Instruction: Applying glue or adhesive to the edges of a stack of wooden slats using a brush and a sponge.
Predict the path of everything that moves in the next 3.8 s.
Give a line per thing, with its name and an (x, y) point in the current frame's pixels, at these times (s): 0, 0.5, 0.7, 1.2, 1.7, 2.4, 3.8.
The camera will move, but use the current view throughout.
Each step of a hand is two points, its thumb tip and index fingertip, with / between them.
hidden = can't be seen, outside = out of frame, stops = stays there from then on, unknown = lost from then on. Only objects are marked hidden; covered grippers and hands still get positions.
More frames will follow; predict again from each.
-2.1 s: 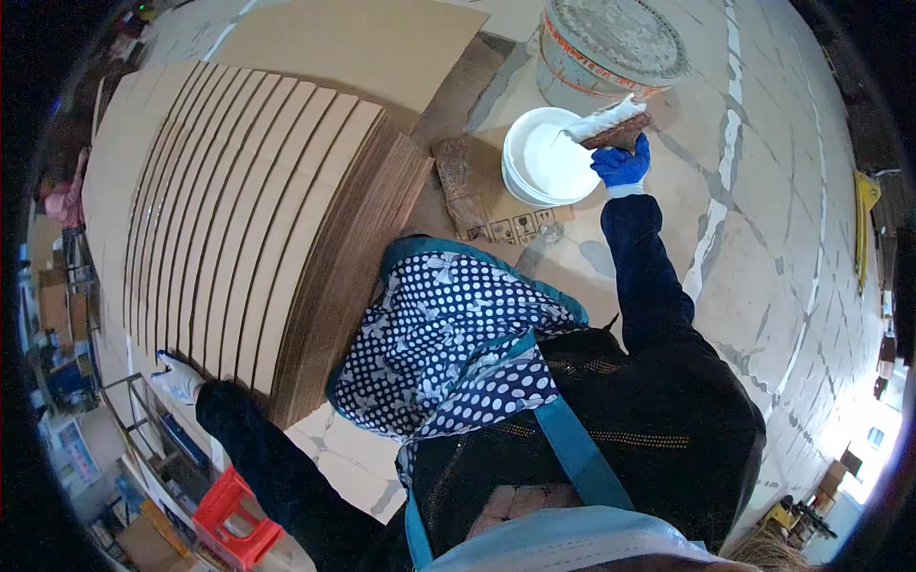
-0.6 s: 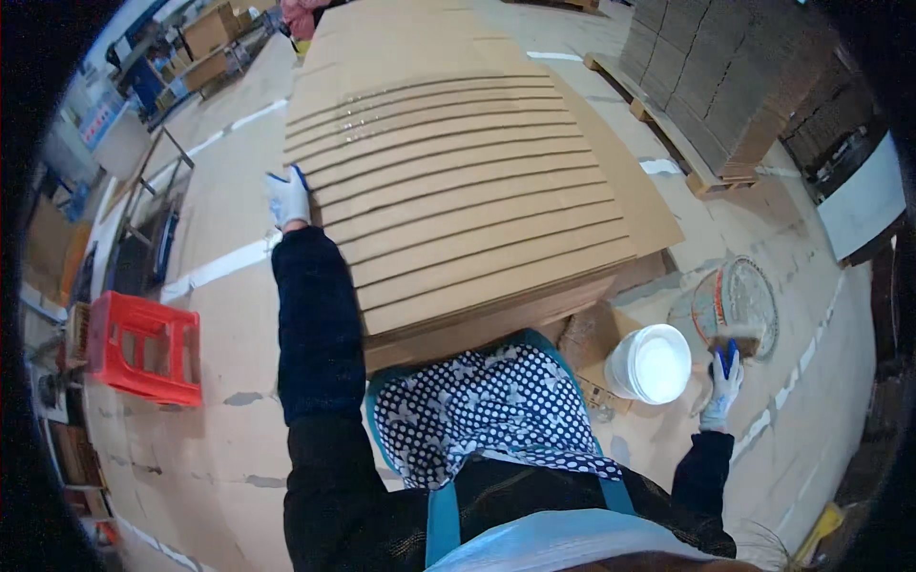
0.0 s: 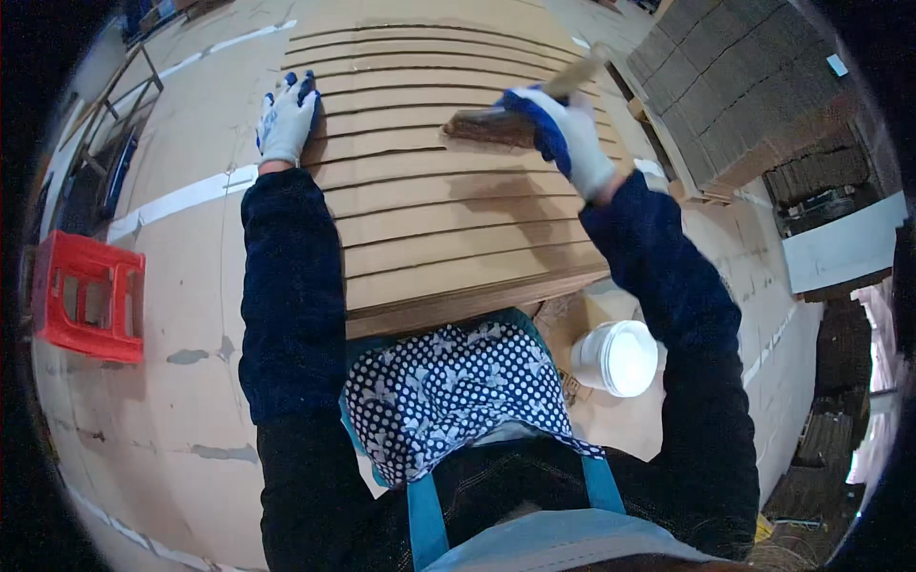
wide wooden glue brush: (508, 122) (505, 193) (455, 52) (419, 42) (422, 167) (465, 100) (570, 151)
left hand: (313, 91)/(308, 72) (311, 93)/(302, 76) (310, 95)/(307, 78) (313, 96)/(309, 78) (314, 93)/(309, 77) (305, 93)/(304, 78) (295, 93)/(294, 81)
right hand: (521, 93)/(516, 107) (483, 153)/(495, 163) (451, 22)/(462, 36) (405, 14)/(422, 24) (395, 141)/(413, 140) (453, 68)/(453, 80) (589, 146)/(571, 125)

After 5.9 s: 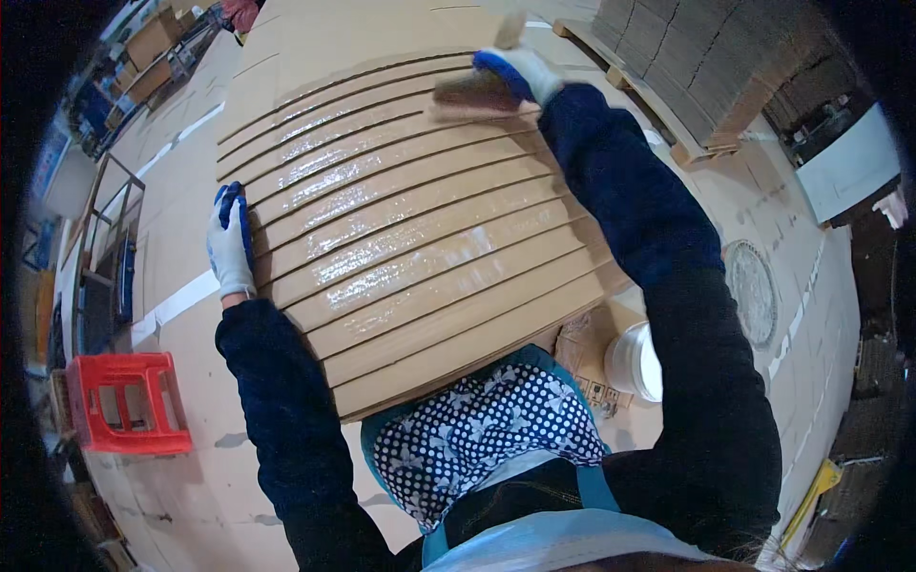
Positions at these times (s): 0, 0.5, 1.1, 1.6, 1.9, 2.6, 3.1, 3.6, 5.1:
wide wooden glue brush: (482, 83) (435, 63) (327, 88) (383, 300) (320, 214) (311, 159) (378, 366) (385, 305) (507, 277)
left hand: (236, 200)/(236, 187) (238, 196)/(236, 185) (245, 192)/(241, 181) (248, 187)/(240, 182) (208, 217)/(197, 217) (215, 247)/(226, 246) (250, 363)/(226, 309) (371, 260)/(369, 275) (505, 231)/(494, 244)
right hand: (476, 56)/(483, 64) (433, 47)/(448, 56) (310, 78)/(329, 75) (355, 286)/(372, 262) (304, 209)/(338, 193) (292, 153)/(321, 135) (365, 368)/(366, 343) (588, 171)/(587, 185) (577, 179)/(579, 191)

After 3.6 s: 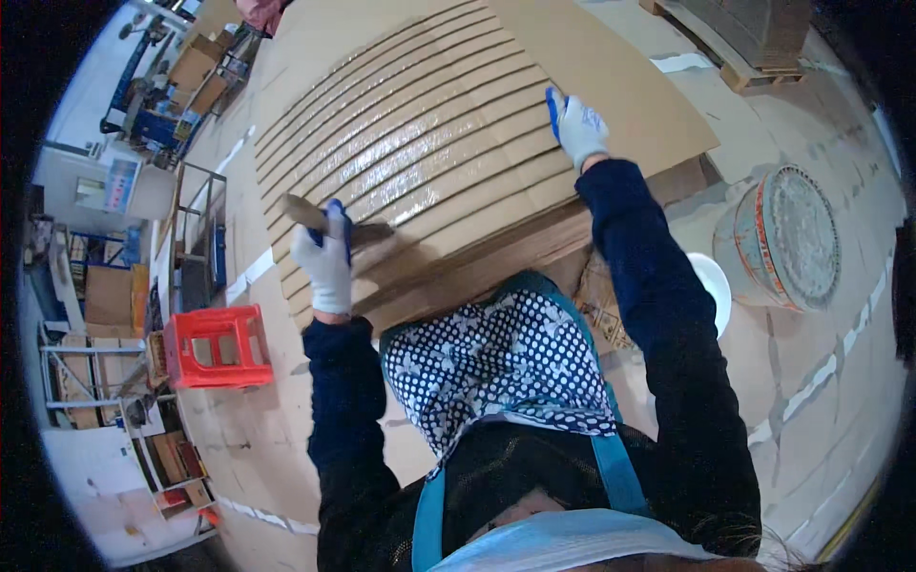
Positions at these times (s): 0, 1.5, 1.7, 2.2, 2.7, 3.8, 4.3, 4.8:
wide wooden glue brush: (343, 229) (417, 197) (450, 118) (400, 51) (416, 119) (435, 112) (475, 180) (353, 213)
left hand: (326, 200)/(332, 211) (400, 162)/(406, 174) (442, 91)/(431, 112) (395, 28)/(385, 47) (409, 72)/(400, 89) (436, 90)/(423, 107) (482, 167)/(474, 176) (344, 201)/(350, 214)
right hand: (550, 93)/(567, 107) (533, 103)/(555, 115) stops

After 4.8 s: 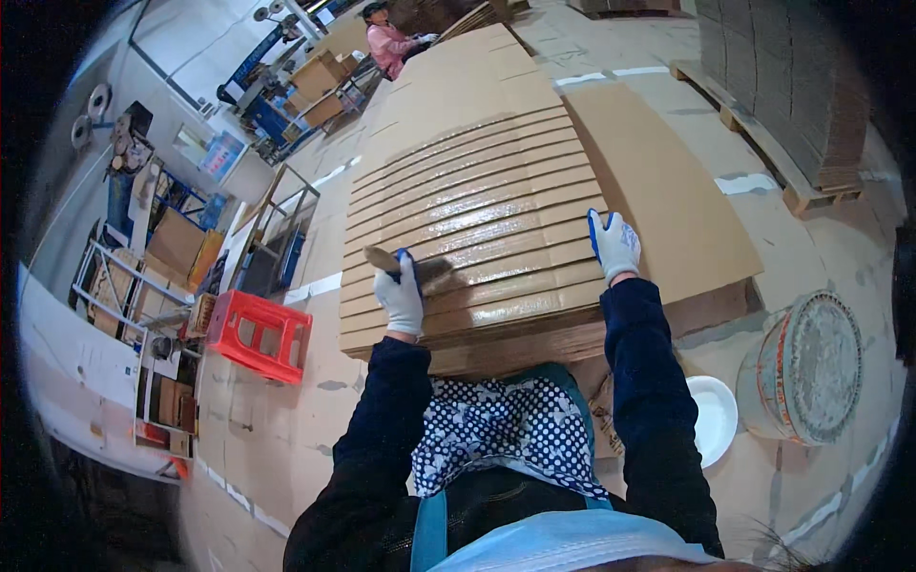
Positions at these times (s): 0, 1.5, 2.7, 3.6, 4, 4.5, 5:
wide wooden glue brush: (418, 269) (484, 284) (388, 266) (414, 326) (416, 319) (433, 174) (396, 179)
left hand: (414, 256)/(416, 269) (364, 277)/(367, 286) (372, 279)/(368, 290) stops
right hand: (592, 213)/(608, 228) (478, 266)/(493, 256) (394, 268)/(395, 263) (421, 310)/(418, 307) (432, 314)/(429, 309) (434, 165)/(446, 170) (400, 175)/(406, 171)

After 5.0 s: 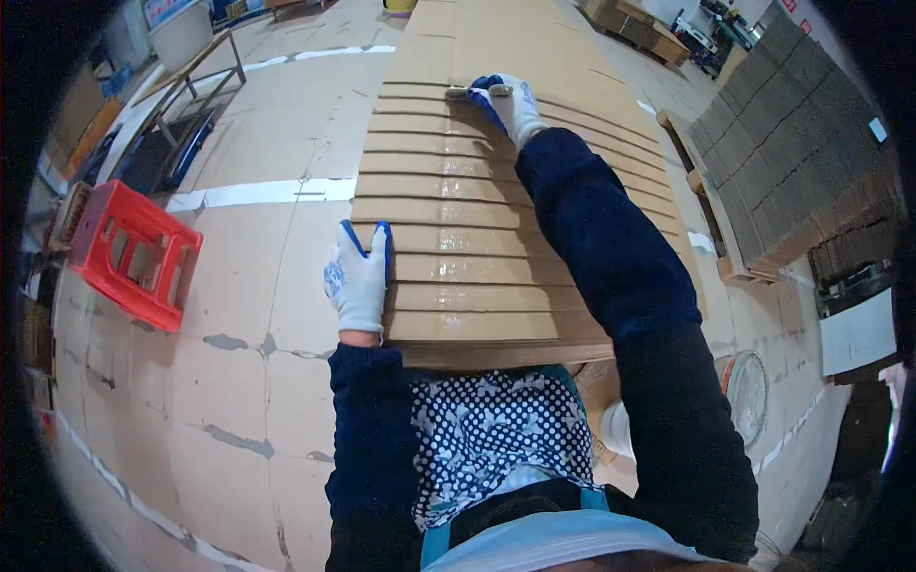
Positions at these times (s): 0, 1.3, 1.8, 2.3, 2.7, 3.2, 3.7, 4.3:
wide wooden glue brush: (469, 94) (604, 311) (625, 390) (581, 378) stops
fanned bunch of cardboard sheets: (508, 160) (508, 160) (508, 160) (508, 160) (515, 170) (514, 161) (501, 184) (508, 180)
left hand: (383, 228)/(354, 228) (362, 213)/(339, 223) (340, 205)/(332, 224) (308, 302)/(298, 262) (319, 268)/(305, 302) (287, 250)/(287, 290) (297, 252)/(292, 267) (316, 281)/(301, 303)
right hand: (475, 92)/(480, 92) (602, 326)/(606, 310) (619, 401)/(621, 399) (583, 394)/(580, 392) (670, 294)/(662, 298) (687, 274)/(678, 287) (671, 275)/(662, 286) (664, 291)/(664, 305)

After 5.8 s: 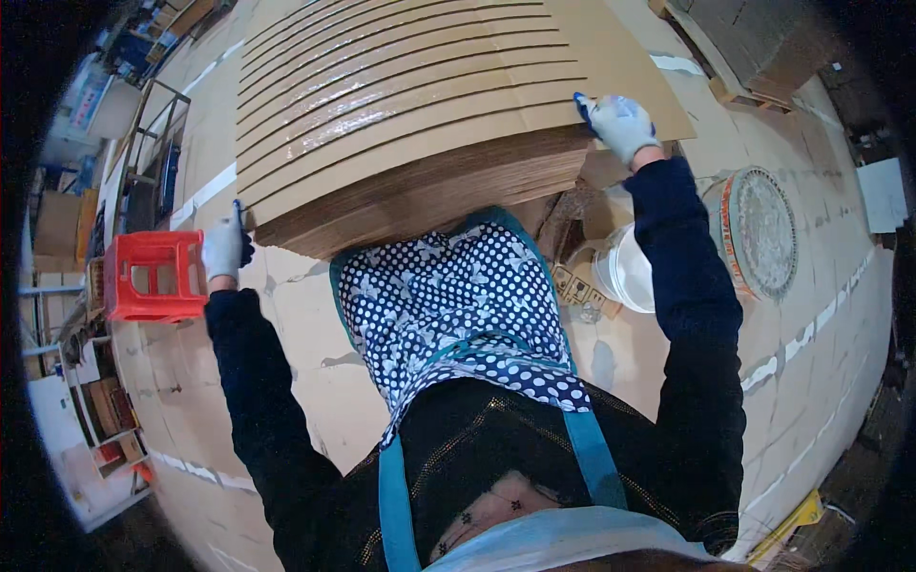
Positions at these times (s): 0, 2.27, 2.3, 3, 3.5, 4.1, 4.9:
left hand: (233, 208)/(238, 224) (251, 211)/(261, 222) (253, 214)/(261, 226) (236, 207)/(243, 212) (228, 213)/(234, 231) (233, 220)/(221, 210) (248, 219)/(260, 235)
right hand: (576, 98)/(601, 118) (593, 106)/(598, 115) (587, 112)/(596, 120) (590, 95)/(591, 110) (619, 90)/(615, 111) (607, 87)/(596, 98) (615, 100)/(612, 124)

